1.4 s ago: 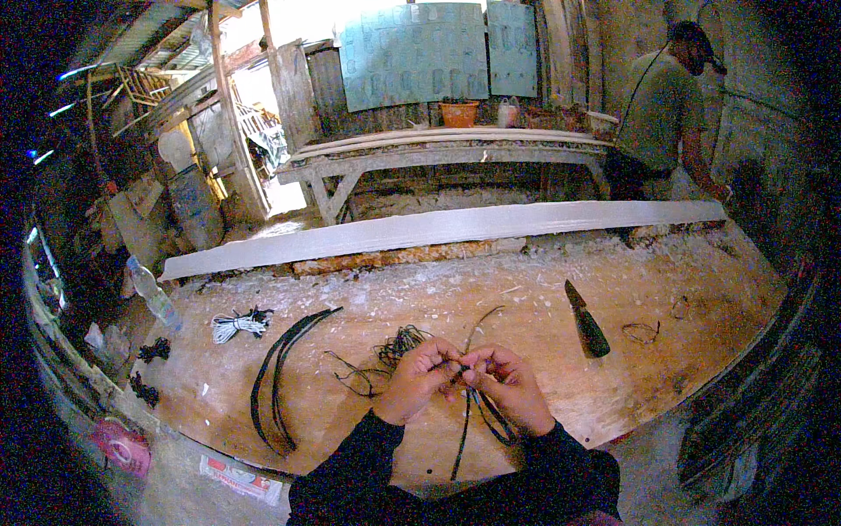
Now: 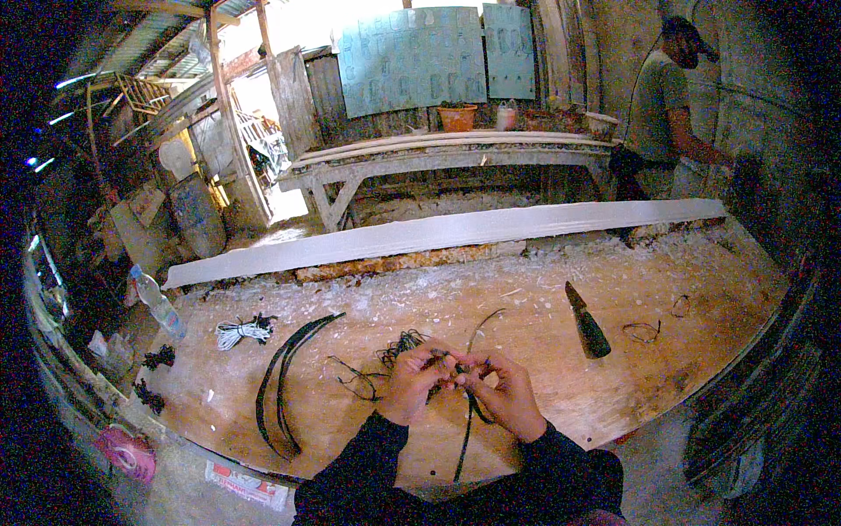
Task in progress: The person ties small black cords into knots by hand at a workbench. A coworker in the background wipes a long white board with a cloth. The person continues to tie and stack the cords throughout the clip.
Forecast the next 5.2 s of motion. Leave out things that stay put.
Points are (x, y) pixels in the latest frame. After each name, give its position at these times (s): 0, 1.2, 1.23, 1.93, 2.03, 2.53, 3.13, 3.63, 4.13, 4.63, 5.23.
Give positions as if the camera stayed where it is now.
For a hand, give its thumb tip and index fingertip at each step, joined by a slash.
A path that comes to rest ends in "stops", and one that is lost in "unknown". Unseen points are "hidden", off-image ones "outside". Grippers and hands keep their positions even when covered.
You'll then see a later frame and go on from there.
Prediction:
thin black cord: (470, 387) (494, 358) (497, 356) (472, 357) (473, 365) (492, 365) (491, 349) (469, 379) (496, 382) (494, 346) (465, 386)
left hand: (453, 360)/(460, 355) (470, 377)/(473, 354) (469, 375)/(473, 353) (439, 352)/(440, 341) (442, 354)/(441, 337) (478, 386)/(469, 339) (450, 358)/(445, 349) (437, 353)/(437, 344) (475, 396)/(474, 389) (453, 361)/(450, 356) (431, 350)/(430, 345)
right hand: (460, 380)/(465, 366) (503, 349)/(512, 345) (506, 348)/(515, 344) (513, 364)/(501, 357) (510, 382)/(503, 374) (511, 368)/(518, 343) (520, 351)/(524, 343) (506, 422)/(500, 408) (516, 358)/(520, 354) (531, 336)/(531, 332) (488, 431)/(480, 421)

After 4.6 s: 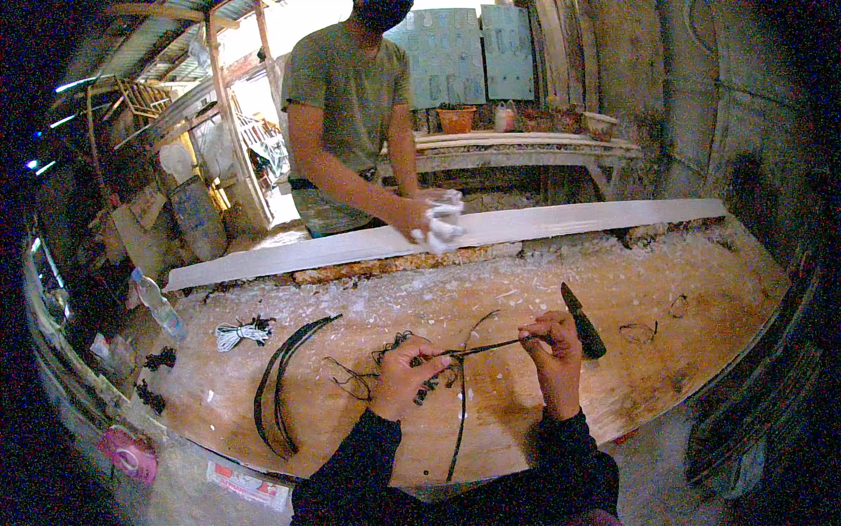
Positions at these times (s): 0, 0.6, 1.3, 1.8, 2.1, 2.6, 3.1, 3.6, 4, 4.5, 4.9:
thin black cord: (486, 347) (456, 387) (502, 369) (461, 367) (493, 394) (484, 391) (462, 370) (448, 382) (474, 357) (497, 366) (443, 360)
left hand: (445, 362)/(443, 357) (425, 351)/(424, 346) (474, 408)/(467, 403) (423, 339)/(417, 340) (427, 349)/(433, 346) (468, 392)/(475, 384) (428, 346)/(423, 343) (422, 346)/(422, 344) (452, 363)/(453, 362) (474, 403)/(457, 396) (411, 340)/(403, 340)
right hand: (522, 337)/(523, 333) (478, 432)/(470, 421) (529, 332)/(527, 317) (489, 393)/(489, 390) (492, 405)/(492, 412) (487, 412)/(482, 413) (482, 401)/(472, 392) (479, 415)/(456, 411) (488, 377)/(490, 373) (522, 334)/(528, 326) (474, 391)/(469, 381)

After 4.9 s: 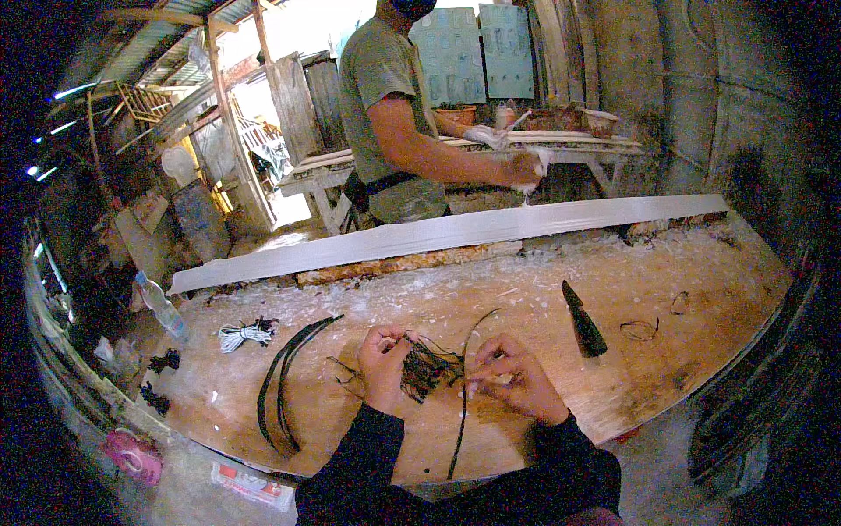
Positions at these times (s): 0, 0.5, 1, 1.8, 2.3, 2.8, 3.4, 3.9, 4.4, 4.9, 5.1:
thin black cord: (444, 359) (456, 374) (492, 370) (443, 373) (449, 378) (502, 377) (449, 352) (432, 389) (515, 371) (492, 348) (439, 363)
left hand: (412, 339)/(404, 339) (441, 361)/(440, 357) (471, 403)/(462, 401) (423, 347)/(423, 347) (437, 352)/(434, 352) (483, 411)/(475, 404) (422, 342)/(412, 349) (430, 353)/(433, 349) (495, 423)/(493, 417) (453, 366)/(447, 360) (413, 339)/(406, 337)
right hand: (475, 389)/(469, 379) (478, 402)/(480, 396) (513, 337)/(520, 330) (468, 423)/(465, 413) (464, 425)/(469, 415) (513, 339)/(512, 328) (483, 368)/(485, 358) (450, 426)/(442, 418) (528, 332)/(523, 325) (517, 340)/(519, 335) (465, 402)/(459, 390)

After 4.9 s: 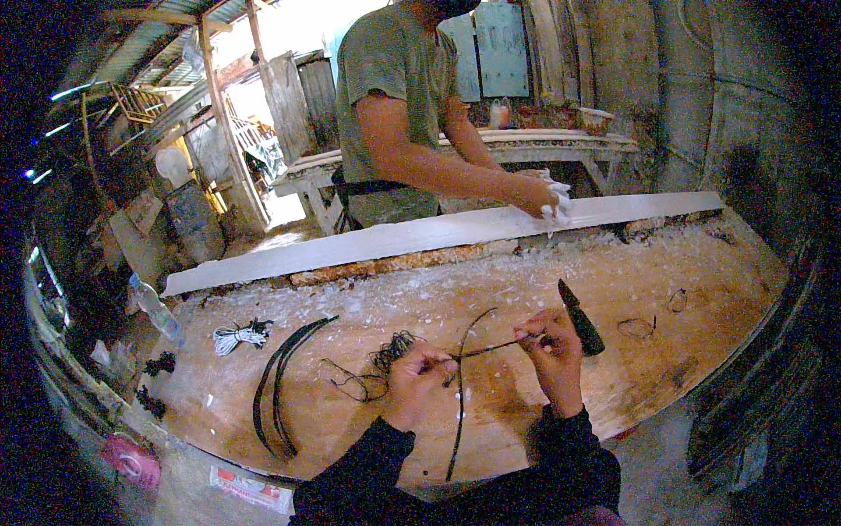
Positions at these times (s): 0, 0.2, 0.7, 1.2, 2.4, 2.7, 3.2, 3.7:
thin black cord: (489, 348) (435, 364) (414, 382) (506, 374) (424, 386) (447, 373) (503, 385) (442, 393)
left hand: (450, 367)/(443, 361) (409, 340)/(402, 338) (415, 343)/(415, 344) (485, 419)/(485, 416) (415, 347)/(414, 347) (438, 356)/(435, 354) (490, 443)/(494, 437) (406, 421)/(404, 418)
right hand: (514, 340)/(516, 335) (462, 403)/(456, 392) (430, 427)/(422, 418) (516, 342)/(526, 346) (439, 427)/(433, 418) (463, 388)/(465, 384) (507, 341)/(508, 336) (485, 375)/(490, 368)

